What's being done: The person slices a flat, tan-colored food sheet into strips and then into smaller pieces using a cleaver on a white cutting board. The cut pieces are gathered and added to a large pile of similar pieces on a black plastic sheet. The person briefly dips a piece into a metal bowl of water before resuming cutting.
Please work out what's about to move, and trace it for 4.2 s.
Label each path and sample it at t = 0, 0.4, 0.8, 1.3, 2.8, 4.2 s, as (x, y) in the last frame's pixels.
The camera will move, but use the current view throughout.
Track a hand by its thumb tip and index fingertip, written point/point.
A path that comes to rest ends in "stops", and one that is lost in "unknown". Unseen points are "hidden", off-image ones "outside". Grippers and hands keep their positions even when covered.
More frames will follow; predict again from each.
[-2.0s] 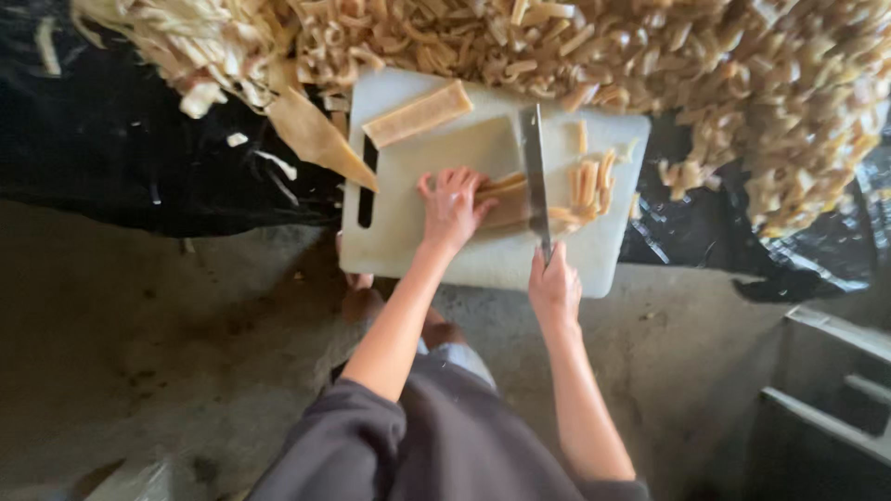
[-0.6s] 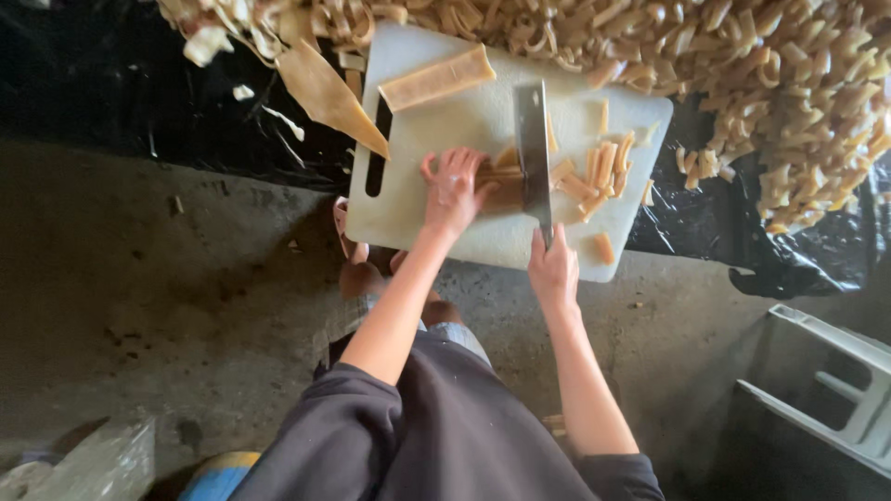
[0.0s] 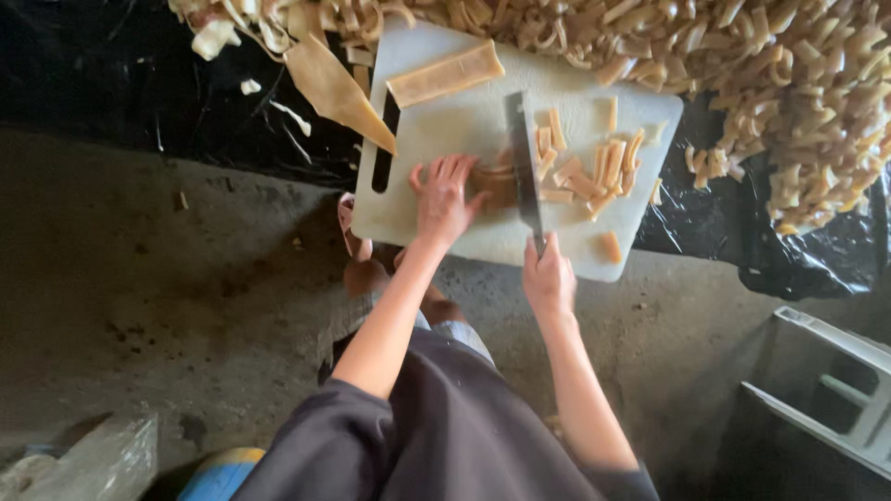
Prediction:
steel cleaver: (525, 167) (543, 113) (565, 164) (591, 156) (596, 121) (567, 156)
stack of tan food strips: (490, 186) (480, 181) (479, 188) (477, 163) (483, 150) (485, 164)
left hand: (482, 193)/(471, 156) (488, 201)/(475, 167) (481, 186)/(476, 173) (520, 148)/(515, 142) (505, 141)/(500, 133) (495, 162)/(492, 144)
right hand: (536, 242)/(547, 234) (537, 197)/(541, 201) (563, 233)/(571, 230) (567, 244)/(565, 255) (555, 228)/(559, 232) (546, 234)/(557, 239)

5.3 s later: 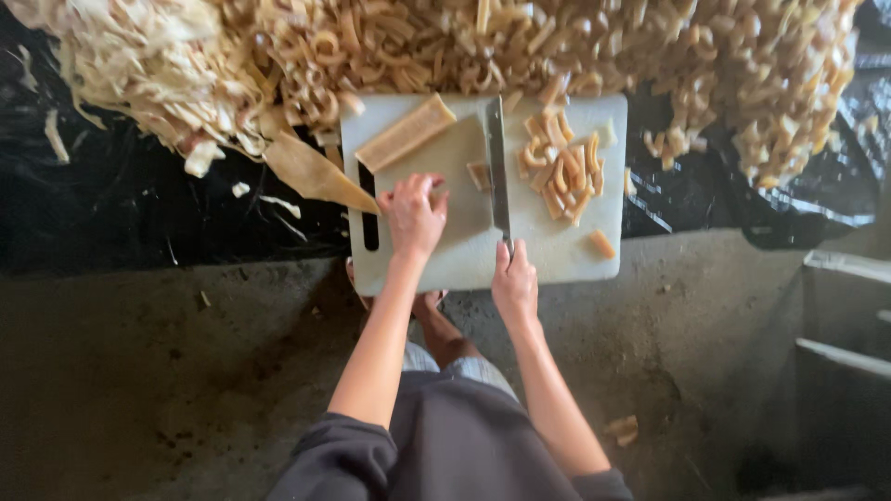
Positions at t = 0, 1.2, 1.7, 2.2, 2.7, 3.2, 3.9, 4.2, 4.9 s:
steel cleaver: (498, 170) (486, 178) (504, 186) (493, 188) (545, 160) (524, 150) (484, 184) (523, 182) (536, 185)
stack of tan food strips: (434, 198) (426, 210) (457, 189) (456, 185) (456, 185) (456, 185) (456, 185) (456, 185) hidden
rectangular tan food strip: (405, 132) (405, 132) (405, 132) (405, 132) (405, 132) (405, 132) (405, 132) (405, 132) (429, 142)
left hand: (448, 192)/(441, 179) (432, 212)/(424, 196) (458, 169)/(452, 148) (452, 172)/(444, 165) (455, 168)/(451, 162) (451, 165)/(447, 161) (433, 167)/(431, 160) (444, 167)/(438, 149) (456, 148)/(449, 147)
right hand: (503, 238)/(507, 246) (508, 256)/(509, 266) (515, 259)/(513, 275) (506, 254)/(511, 262) (534, 266)/(528, 273) (519, 261)/(519, 267) (502, 259)/(509, 263) (537, 252)/(533, 262) (549, 263)/(538, 281)

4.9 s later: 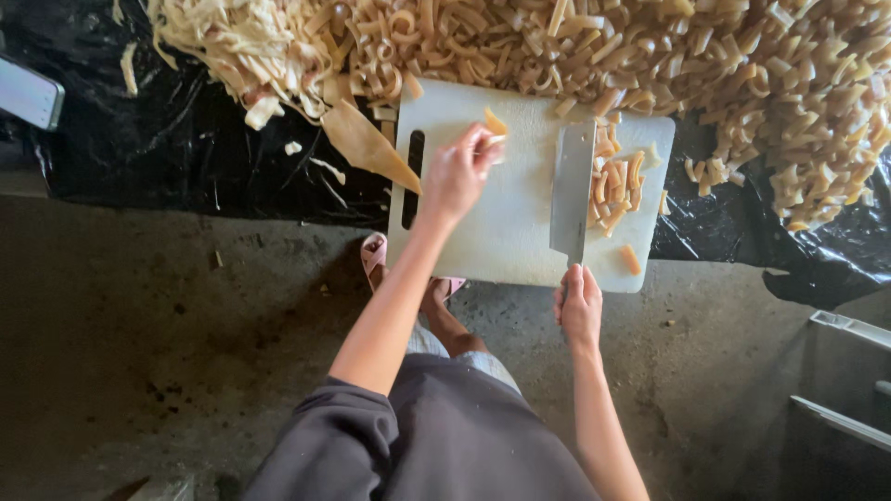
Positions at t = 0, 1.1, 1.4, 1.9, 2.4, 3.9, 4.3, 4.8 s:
steel cleaver: (572, 191) (541, 176) (529, 176) (547, 170) (529, 174) (493, 159) (511, 140) (503, 137)
rectangular tan food strip: (480, 136) (485, 205) (479, 207) (479, 211) (474, 207) (462, 200) (466, 199) (460, 205)
left hand: (499, 147)/(492, 146) (453, 198)/(452, 197) (456, 199)/(454, 198) (458, 199)/(455, 199) (457, 197)/(456, 197) (459, 196)/(457, 193) (464, 191)/(462, 195) (455, 206)/(454, 205)
right hand: (579, 268)/(566, 286) (541, 257)/(545, 260) (536, 254)/(540, 259) (534, 258)/(534, 254) (527, 255)/(527, 259) (504, 241)/(505, 244) (509, 239)/(509, 240) (510, 242)/(510, 249)

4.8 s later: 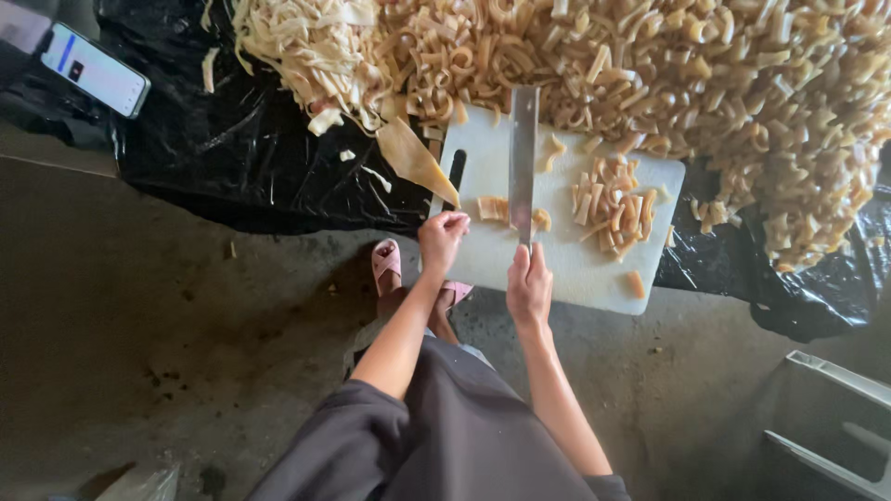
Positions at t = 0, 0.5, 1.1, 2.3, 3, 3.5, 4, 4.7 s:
steel cleaver: (522, 163) (530, 195) (606, 216) (563, 188) (529, 196) (523, 188) (551, 191) (555, 184)
tapered tan food sheet: (415, 159) (415, 159) (447, 188) (503, 221) (491, 221) (483, 222) (457, 222) (510, 208)
left hand: (469, 222)/(467, 221) (428, 203)/(420, 194) (431, 166)/(417, 151) (471, 211)/(463, 208) (475, 212)/(464, 210) (462, 216)/(458, 209) (443, 220)/(441, 215) (483, 208)/(474, 208)
right hand: (523, 256)/(520, 263) (528, 263)/(521, 277) (604, 283)/(590, 296) (551, 259)/(547, 270) (532, 265)/(531, 267) (533, 259)/(535, 261) (563, 255)/(554, 270) (543, 257)/(542, 263)

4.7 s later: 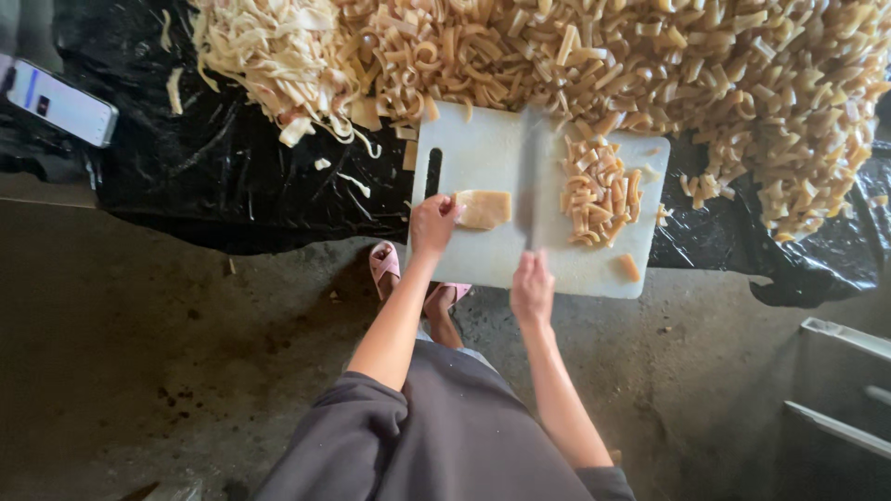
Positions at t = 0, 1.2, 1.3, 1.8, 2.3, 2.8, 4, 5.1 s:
steel cleaver: (532, 177) (513, 188) (490, 185) (540, 182) (511, 184) (517, 172) (495, 180) (620, 163)
tapered tan food sheet: (482, 209) (473, 210) (466, 201) (462, 215) (481, 210) (479, 209) (482, 201) hidden
small heap of cut tan pieces: (600, 189) (600, 189) (600, 189) (600, 189) (600, 189) (600, 189) (600, 189) (620, 213)
left hand: (462, 207)/(453, 209) (461, 208)/(452, 211) (460, 208)/(453, 206) (456, 213)/(451, 210) (470, 207)/(463, 207) (470, 205)/(462, 207) (444, 231)/(438, 228) (309, 282)/(307, 279)
right hand: (526, 252)/(527, 258) (503, 265)/(504, 260) (501, 261)/(504, 260) (545, 249)/(536, 247) (518, 260)/(514, 273) (509, 250)/(513, 257) (502, 247)/(507, 248) (657, 222)/(662, 224)

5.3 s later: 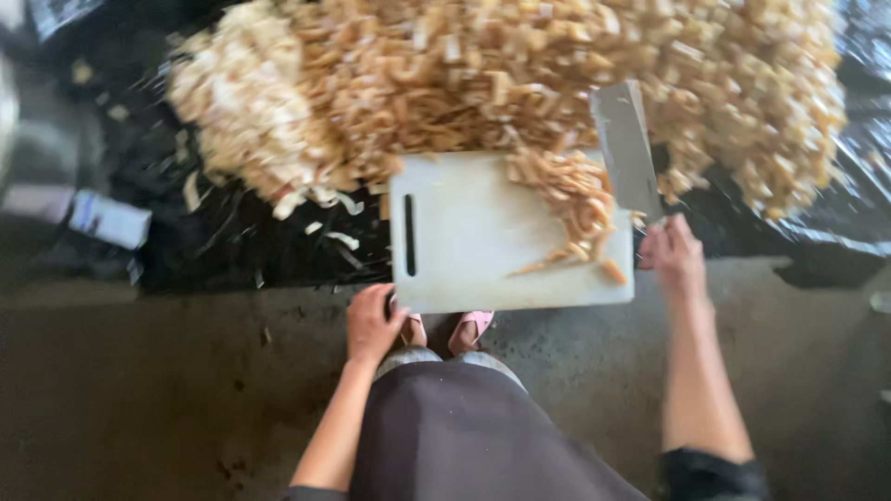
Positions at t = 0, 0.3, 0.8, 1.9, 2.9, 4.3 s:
steel cleaver: (628, 153) (645, 267) (601, 305) (585, 275) (649, 101) outside
small heap of cut tan pieces: (574, 198) (574, 198) (610, 172) (626, 112) outside hidden
left hand: (403, 311)/(390, 288) (491, 287)/(493, 236) (525, 250)/(548, 204) (576, 202)/(606, 157) (629, 14)/outside outside
right hand: (654, 227)/(653, 235) (617, 321)/(602, 328) (555, 327)/(538, 324) (543, 300)/(524, 298) (588, 152)/(582, 158) (550, 9)/(563, 13)

